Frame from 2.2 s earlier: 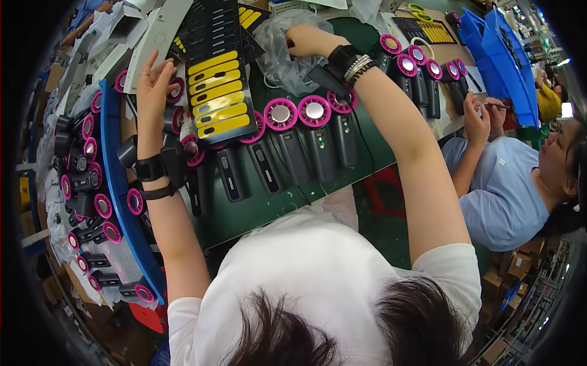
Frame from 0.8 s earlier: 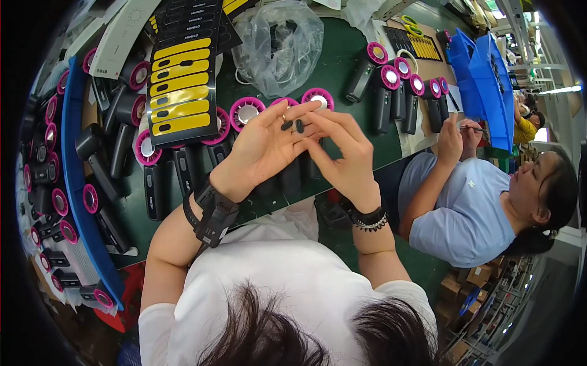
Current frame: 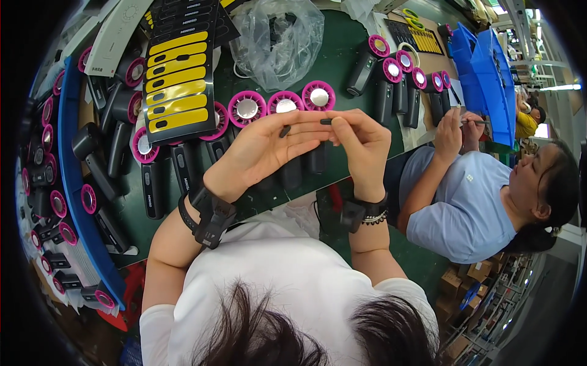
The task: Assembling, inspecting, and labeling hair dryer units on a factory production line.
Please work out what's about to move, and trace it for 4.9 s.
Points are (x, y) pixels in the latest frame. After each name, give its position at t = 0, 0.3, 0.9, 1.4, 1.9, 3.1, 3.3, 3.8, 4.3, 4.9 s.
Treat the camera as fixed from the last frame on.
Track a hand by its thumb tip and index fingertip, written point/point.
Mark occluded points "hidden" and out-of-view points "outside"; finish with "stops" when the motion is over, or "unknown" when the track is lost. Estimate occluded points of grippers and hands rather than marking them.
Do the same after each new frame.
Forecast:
small black button cap: (327, 121) (331, 131) (317, 146) (326, 126) (318, 129) (318, 130) (318, 129) (316, 128) hidden hidden
left hand: (291, 104)/(321, 114) (304, 123)/(317, 144) (306, 147)/(304, 148) (307, 176)/(317, 151) (305, 179)/(315, 149) (301, 175)/(314, 145) stops
right hand: (333, 122)/(329, 114) (339, 126)/(330, 122) (319, 149)/(315, 137) (335, 128)/(331, 122) (323, 132)/(320, 125) (322, 133)/(320, 122) (321, 131)/(321, 121) (319, 130)/(320, 122) (323, 122)/(338, 114) (313, 125)/(324, 112)

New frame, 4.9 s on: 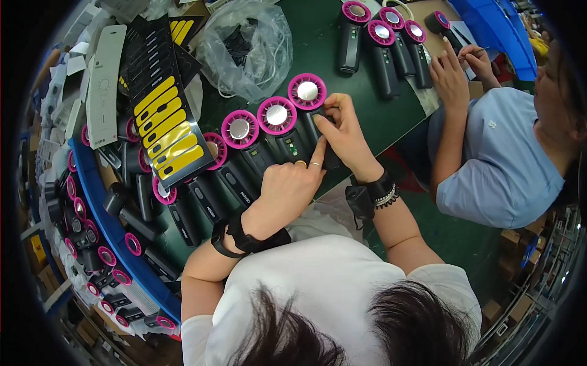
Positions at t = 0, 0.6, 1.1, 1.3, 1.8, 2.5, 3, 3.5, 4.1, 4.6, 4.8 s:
small black button cap: hidden hidden hidden hidden hidden hidden (282, 158) (281, 165) (298, 137) (291, 138) (299, 125)
left hand: (319, 175)/(322, 140) (321, 175)/(323, 140) (316, 173)/(323, 138) (321, 173)/(324, 138) (324, 171)/(324, 137) (326, 168)/(321, 135) (252, 107)/(318, 122) (263, 112)/(313, 121) (272, 123)/(304, 141) (292, 150)/(295, 154) (293, 161)/(292, 154)
right hand: (316, 118)/(324, 101) (322, 113)/(330, 96) (320, 115)/(329, 96) (321, 114)/(328, 95) (322, 114)/(326, 101) (332, 111)/(332, 101) (303, 155)/(304, 143) (283, 171)/(287, 156) (303, 134)/(303, 139) (296, 136)/(292, 132) (305, 129)/(303, 125)

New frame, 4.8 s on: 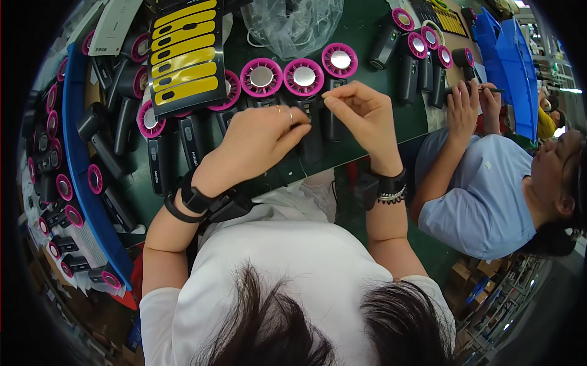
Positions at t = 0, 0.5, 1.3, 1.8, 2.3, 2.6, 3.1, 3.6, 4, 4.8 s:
small black button cap: (320, 98) (306, 115) (306, 113) (307, 113) (307, 113) (307, 113) (307, 114) hidden hidden hidden
left hand: (301, 132)/(301, 125) (295, 157)/(311, 134) (295, 155)/(314, 132) (294, 155)/(309, 133) unknown
right hand: (326, 104)/(324, 99) (314, 116)/(315, 112) (313, 115)/(311, 108) (315, 114)/(313, 107) (315, 114)/(314, 107) (315, 114)/(314, 107) (316, 118)/(314, 109) (317, 130)/(314, 111) (316, 128)/(315, 109) (313, 118)/(343, 73)

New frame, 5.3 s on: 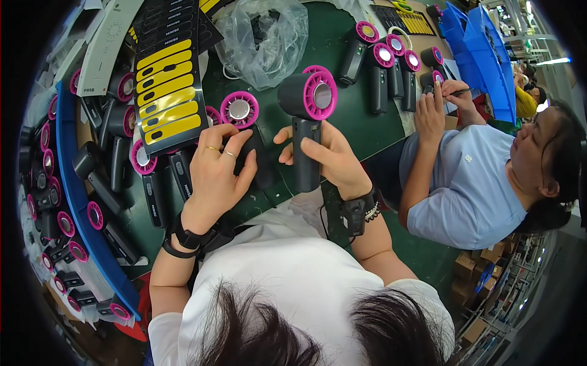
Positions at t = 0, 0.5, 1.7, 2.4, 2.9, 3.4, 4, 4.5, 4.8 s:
black handheld fan with pink ring: (307, 126) (304, 123) (291, 128) (288, 129) stops
black and yellow label sheet: hidden hidden (159, 67) (159, 67) (158, 66) (159, 69) (172, 86) (194, 110) (201, 116)
left hand: (249, 153)/(248, 133) (248, 150)/(248, 131) (217, 165)/(219, 146) (136, 137)/(115, 118) (146, 130)/(126, 111) (134, 124)/(124, 105) (176, 151)/(174, 123) (179, 128)/(186, 117) (192, 138)/(195, 123)
right hand: (303, 140)/(289, 119) (319, 124)/(288, 118) (292, 135)/(282, 118) (290, 137)/(282, 115) (286, 138)/(283, 114) (286, 139)/(284, 115) (277, 138)/(293, 95) (241, 150)/(242, 102) (238, 129)/(227, 106)

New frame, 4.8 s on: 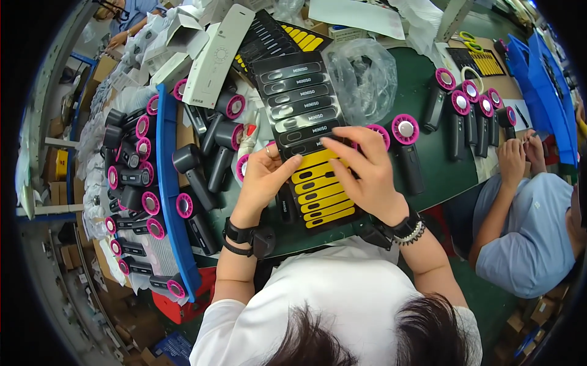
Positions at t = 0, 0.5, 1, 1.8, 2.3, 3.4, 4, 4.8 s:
black handheld fan with pink ring: (347, 171) (347, 171) (347, 171) (347, 171) (347, 171) (354, 168) (361, 159) (353, 149)
black and yellow label sheet: (310, 142) (301, 151) (313, 161) (270, 124) (271, 102) stops
black oblong label sticker: (307, 146) (298, 164) (310, 158) (427, 141) (385, 181) (372, 177) (391, 173) (398, 169)
left hand: (299, 159)/(303, 147) (296, 180)/(302, 164) (303, 171)/(308, 155) (250, 119)/(253, 108) (339, 190)/(338, 179) (359, 188)/(343, 166) (368, 179)/(351, 151) (369, 170)/(363, 144)
right hand: (341, 158)/(335, 137) (309, 172)/(306, 159) (317, 166)/(318, 159) (422, 140)/(415, 134) (392, 174)/(384, 174) (381, 163)/(375, 163) (408, 159)/(399, 160) (412, 155)/(404, 156)

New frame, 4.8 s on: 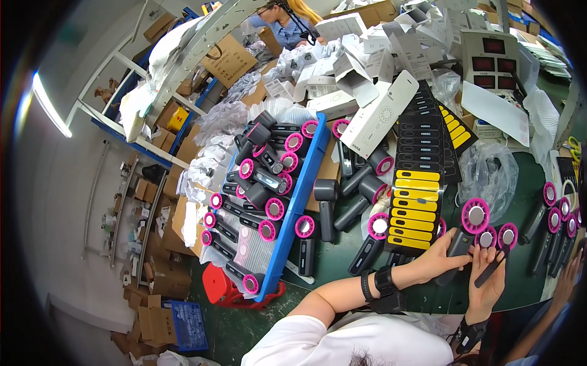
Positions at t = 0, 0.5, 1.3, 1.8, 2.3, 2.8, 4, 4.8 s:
black handheld fan with pink ring: (462, 239) (459, 236) (458, 237) (457, 235) (454, 235) (451, 229) stops
black oblong label sticker: (490, 268) (464, 264) (455, 255) (453, 251) (450, 251) (447, 247) (450, 246) (451, 244)
left hand: (468, 262)/(471, 237) (471, 259)/(470, 229) (471, 255)/(468, 230) (470, 253)/(467, 230) (468, 250)/(465, 231) (460, 232)/(464, 228) (439, 220)/(461, 220) (444, 225)/(460, 219)
right hand: (503, 259)/(497, 258) (470, 261)/(470, 262) (466, 270)/(471, 264) (463, 281)/(469, 265) (467, 280)/(472, 263) (468, 276)/(475, 257) (449, 266)/(455, 251) (448, 264)/(453, 249)

